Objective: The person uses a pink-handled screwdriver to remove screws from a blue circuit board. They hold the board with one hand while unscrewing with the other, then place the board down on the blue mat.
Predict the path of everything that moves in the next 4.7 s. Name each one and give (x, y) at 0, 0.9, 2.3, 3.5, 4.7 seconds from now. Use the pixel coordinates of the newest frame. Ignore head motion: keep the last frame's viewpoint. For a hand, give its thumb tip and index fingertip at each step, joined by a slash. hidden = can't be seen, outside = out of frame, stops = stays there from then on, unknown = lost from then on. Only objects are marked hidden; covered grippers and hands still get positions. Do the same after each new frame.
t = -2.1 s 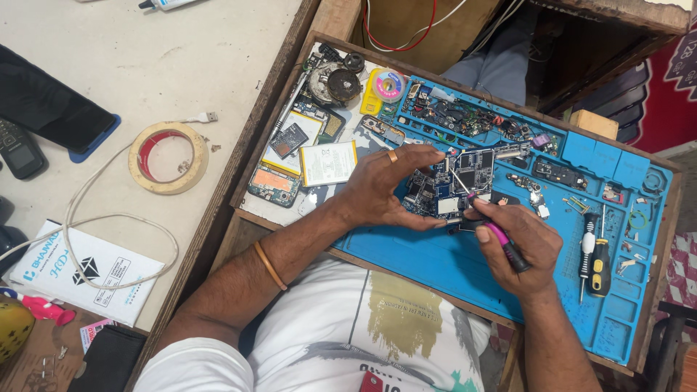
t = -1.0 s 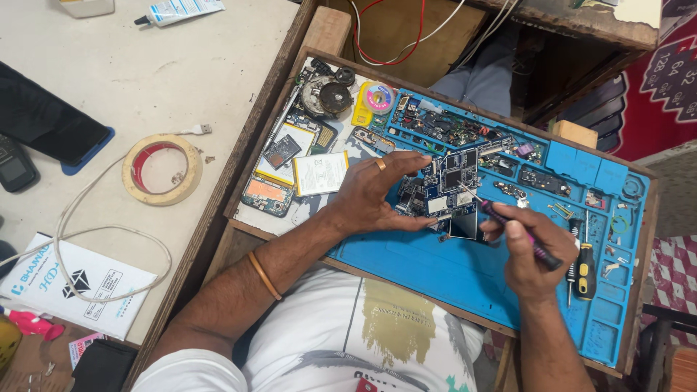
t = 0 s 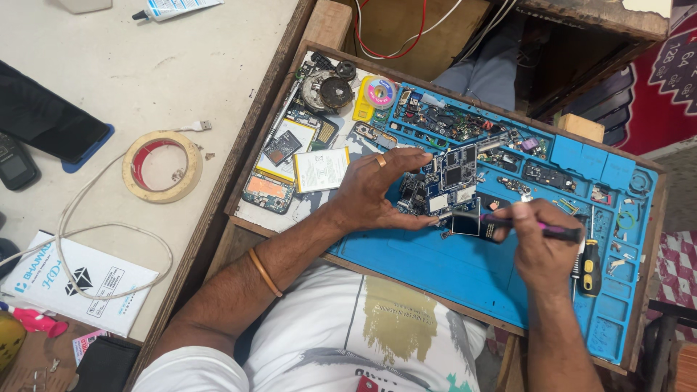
pink-handled screwdriver: (521, 225) (554, 218) (565, 188) (572, 207) (547, 210)
blue circuit board: (453, 181) (452, 182) (464, 200) (486, 224) (477, 223)
left hand: (433, 223)/(426, 159) (432, 225)/(426, 156) (425, 247)/(436, 161) (428, 232)/(436, 154) (334, 184)/(340, 167)
right hand: (520, 205)/(503, 217) (555, 202)/(535, 205) (562, 193)/(557, 172) (553, 197)/(561, 199) (527, 200)/(534, 202)

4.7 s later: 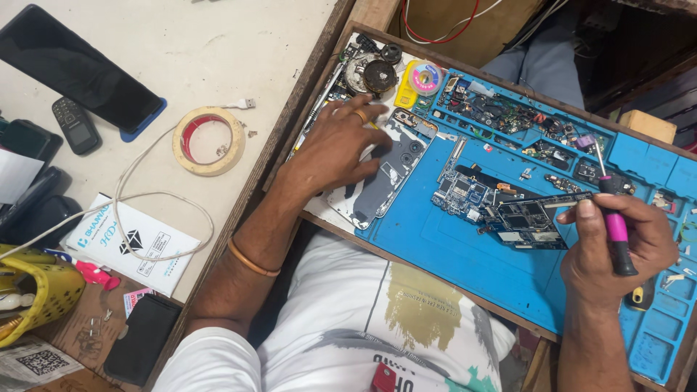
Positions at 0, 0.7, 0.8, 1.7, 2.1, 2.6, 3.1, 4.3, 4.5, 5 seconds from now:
pink-handled screwdriver: (613, 212) (611, 212) (611, 212) (622, 198) (601, 204) (598, 205) (587, 207) (638, 193) (641, 193) (625, 204)
blue circuit board: (527, 221) (527, 222) (527, 222) (507, 198) (493, 193) (479, 189) (481, 194) (520, 205) (521, 201) (509, 184)
left hand: (374, 169)/(381, 152) (397, 147)/(396, 138) (399, 146)/(397, 138) (486, 191)/(495, 174) (480, 176)/(487, 151) (457, 151)/(473, 156) (464, 155)/(482, 149) (489, 259)/(509, 156) (488, 244)/(506, 153) (473, 173)/(491, 157)
right hand: (590, 200)/(598, 203) (587, 201)/(595, 204) (587, 200)/(594, 204) (594, 193)/(611, 192) (570, 200)/(589, 192) (554, 202)/(585, 189) (546, 203)/(574, 193) (595, 194)/(626, 181) (598, 195)/(634, 181) (574, 200)/(615, 196)

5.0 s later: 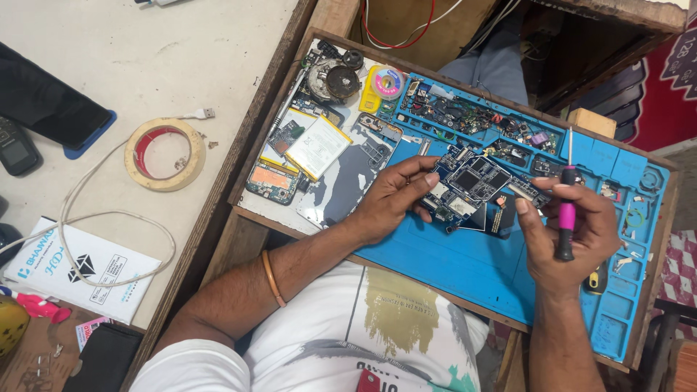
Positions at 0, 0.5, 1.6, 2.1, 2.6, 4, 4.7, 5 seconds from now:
pink-handled screwdriver: (567, 201) (529, 205) (524, 207) (514, 211) (517, 207) (534, 198) (555, 198) (588, 193)
blue circuit board: (466, 187) (455, 185) (459, 191) (455, 194) (464, 194) (461, 172) (474, 210) (466, 202)
left hand: (432, 178)/(449, 162) (436, 187)/(428, 158) (419, 173)/(443, 167) (418, 177)/(433, 174) (420, 187)/(433, 181) (431, 196)/(423, 147) (443, 216)/(436, 212) (441, 210)/(438, 200)
right hand: (524, 200)/(558, 194) (494, 211)/(512, 189) (501, 209)/(508, 202) (491, 212)/(502, 202) (491, 212)/(503, 198) (505, 200)/(522, 178) (519, 203)/(540, 183) (563, 191)/(586, 174)

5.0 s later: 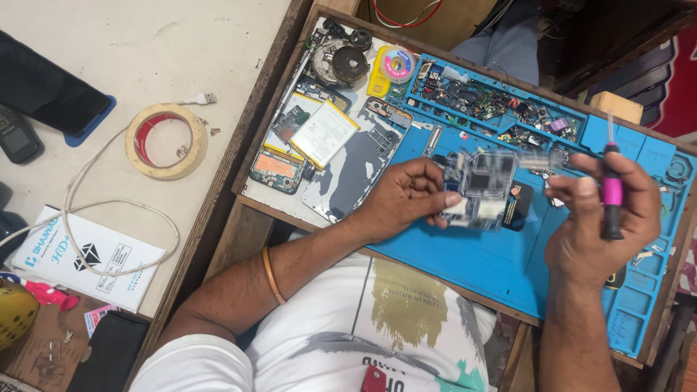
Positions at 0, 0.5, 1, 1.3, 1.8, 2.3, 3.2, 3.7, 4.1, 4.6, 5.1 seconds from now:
pink-handled screwdriver: (612, 180) (524, 208) (560, 199) (562, 201) (568, 200) (574, 197) (560, 198) (549, 200) (541, 200) stops
blue circuit board: (479, 191) (466, 176) (493, 178) (492, 179) (495, 181) (499, 182) (491, 175) (488, 175) stops
left hand: (453, 198)/(449, 189) (454, 210)/(457, 187) (448, 198)/(456, 172) (449, 197)/(457, 180) (457, 208)/(463, 190) (465, 217)/(471, 202) (449, 191)/(457, 178) (442, 184)/(453, 168) (439, 181)/(446, 140) stops
right hand: (585, 179)/(611, 159) (503, 202)/(498, 199) (541, 183)/(534, 187) (538, 184)/(533, 189) (543, 180)/(536, 184) (550, 175)/(541, 181) (537, 180)/(527, 185) (526, 185)/(517, 190) (518, 187)/(512, 190) stops

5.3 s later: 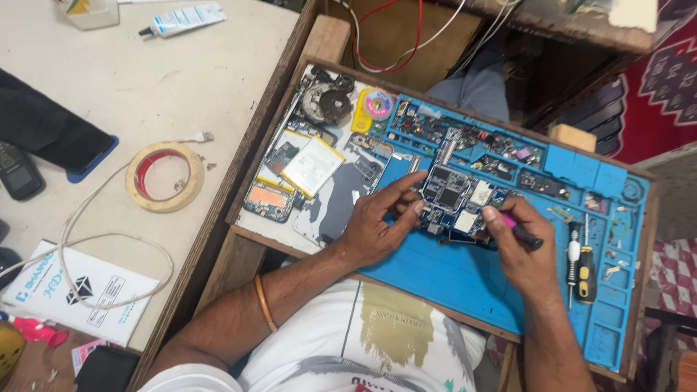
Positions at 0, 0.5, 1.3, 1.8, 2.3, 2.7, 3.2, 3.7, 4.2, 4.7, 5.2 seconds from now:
pink-handled screwdriver: (509, 221) (502, 218) (499, 201) (489, 201) (483, 201) (481, 202) (480, 201) (482, 203) (472, 206) (466, 207) (472, 205)
blue circuit board: (457, 201) (454, 202) (447, 200) (443, 201) (440, 200) (441, 200) (442, 203) (442, 204) (434, 209) stops
left hand: (419, 208)/(423, 172) (418, 207)/(420, 176) (417, 203)/(416, 178) (412, 197)/(413, 178) (409, 194)/(410, 170) (412, 197)/(413, 173) (413, 198)/(417, 179) (418, 199)/(422, 176) (437, 227)/(437, 212) (438, 232)/(434, 218) (430, 214)/(431, 181)
right hand: (487, 213)/(484, 214) (483, 213)/(481, 218) (467, 213)/(492, 179) (444, 239)/(482, 182) (438, 245)/(481, 182) (439, 241)/(477, 183) (436, 247)/(477, 183) (437, 247)/(476, 187) (431, 251)/(463, 192) (432, 253)/(459, 193) (432, 247)/(466, 191)

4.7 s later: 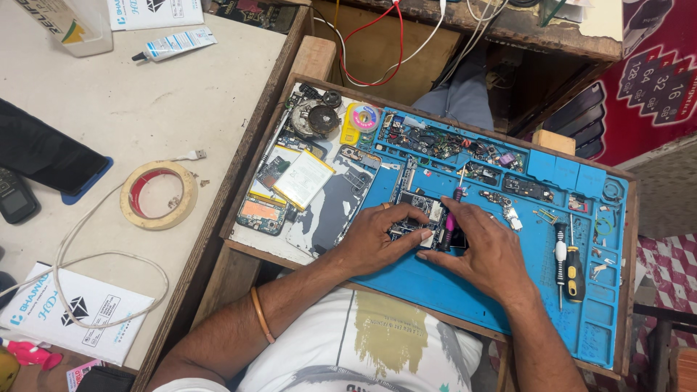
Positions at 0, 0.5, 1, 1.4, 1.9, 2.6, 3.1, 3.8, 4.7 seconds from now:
pink-handled screwdriver: (452, 212) (458, 210) (456, 214) (455, 228) (450, 238) (442, 243) (448, 248) (444, 249) (451, 241)
left hand: (426, 238)/(422, 224) (417, 221)/(416, 188) (421, 239)/(426, 219) (405, 242)/(405, 208) (404, 243)/(402, 200) (406, 244)/(404, 201) (406, 243)/(403, 200) (405, 243)/(402, 200) (390, 239)/(403, 195)
right hand: (421, 259)/(445, 199) (422, 252)/(451, 197) (432, 242)/(452, 200) (450, 235)/(451, 215) (434, 238)/(436, 223) (425, 253)/(429, 231) (428, 255)/(431, 232) (425, 258)/(428, 235) (436, 242)/(435, 226)

